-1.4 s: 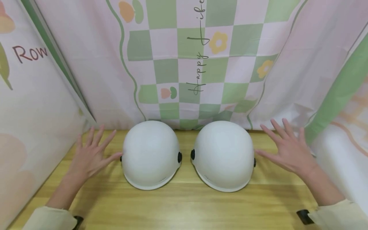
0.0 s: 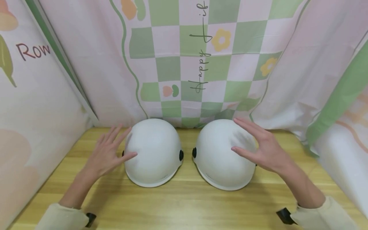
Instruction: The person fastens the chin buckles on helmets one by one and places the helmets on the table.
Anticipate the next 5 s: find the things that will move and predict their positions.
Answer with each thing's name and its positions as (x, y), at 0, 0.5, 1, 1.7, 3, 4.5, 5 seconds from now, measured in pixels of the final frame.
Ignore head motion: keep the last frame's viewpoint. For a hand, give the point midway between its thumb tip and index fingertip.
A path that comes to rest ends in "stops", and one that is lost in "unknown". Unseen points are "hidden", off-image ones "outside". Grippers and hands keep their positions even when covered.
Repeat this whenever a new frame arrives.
left hand: (141, 140) (146, 140) (146, 140) (145, 139) (140, 140) (132, 141) (131, 142)
right hand: (241, 134) (221, 138) (204, 144) (189, 152) (184, 152) (184, 141) (187, 135)

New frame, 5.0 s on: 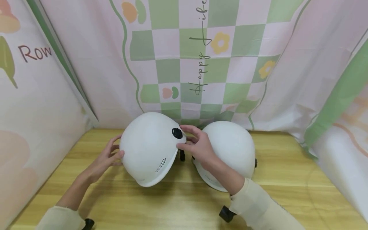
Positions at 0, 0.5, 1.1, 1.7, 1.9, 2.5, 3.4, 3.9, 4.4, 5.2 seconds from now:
white helmet with black chin strap: (151, 148) (148, 146) (143, 145) (136, 146) (133, 148) (130, 148) (133, 152) (135, 153) stops
left hand: (131, 143) (133, 142) (130, 143) (123, 139) (123, 137) (113, 132) (118, 137) (120, 141) (122, 142) (125, 140)
right hand: (186, 136) (186, 129) (179, 129) (181, 138) (180, 142) (178, 151) (177, 151) (181, 146) (182, 150) (189, 141)

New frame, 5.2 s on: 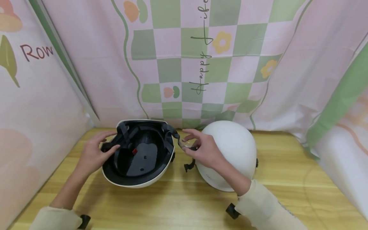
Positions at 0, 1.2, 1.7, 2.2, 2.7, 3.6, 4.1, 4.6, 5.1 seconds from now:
left hand: (126, 139) (128, 148) (131, 144) (130, 146) (137, 144) (131, 138) (131, 140) (133, 143) (135, 144)
right hand: (190, 140) (194, 138) (192, 136) (181, 140) (171, 145) (154, 145) (151, 146) (149, 145) (148, 144)

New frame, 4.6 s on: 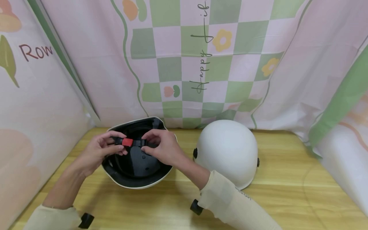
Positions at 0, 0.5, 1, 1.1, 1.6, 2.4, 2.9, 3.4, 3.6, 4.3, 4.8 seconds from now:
left hand: (133, 143) (134, 144) (135, 144) (134, 145) (133, 146) (134, 147) (134, 145) (131, 141) (129, 141) (121, 141) (122, 138)
right hand: (150, 144) (148, 144) (149, 144) (149, 144) (148, 144) (145, 147) (146, 146) (152, 143) (153, 145) (153, 150) (177, 126)

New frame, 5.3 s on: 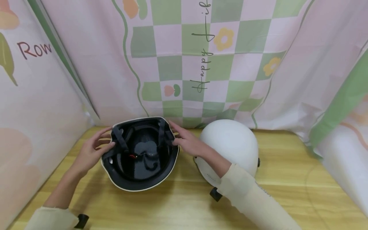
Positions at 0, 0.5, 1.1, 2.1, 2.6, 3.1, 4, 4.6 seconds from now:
white helmet with black chin strap: (140, 153) (141, 155) (140, 156) (134, 154) (135, 152) (132, 154) (134, 157) (136, 157)
left hand: (121, 134) (122, 135) (123, 134) (108, 136) (111, 138) (112, 137) (120, 138) (124, 139)
right hand: (179, 130) (180, 132) (181, 136) (177, 147) (177, 152) (176, 159) (175, 169) (166, 136)

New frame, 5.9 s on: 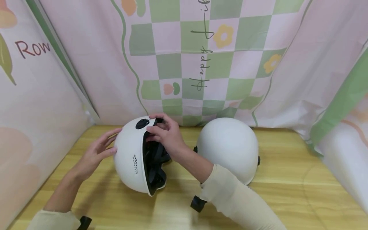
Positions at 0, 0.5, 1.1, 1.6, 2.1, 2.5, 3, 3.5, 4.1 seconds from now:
white helmet with black chin strap: (140, 156) (141, 151) (147, 149) (146, 150) (145, 151) (148, 153) (147, 155) stops
left hand: (128, 138) (125, 139) (124, 143) (124, 146) (123, 146) (126, 147) (124, 147) (126, 146) (129, 144)
right hand: (156, 123) (171, 121) (185, 127) (184, 134) (182, 135) (180, 131) (177, 139) (175, 144) (176, 147)

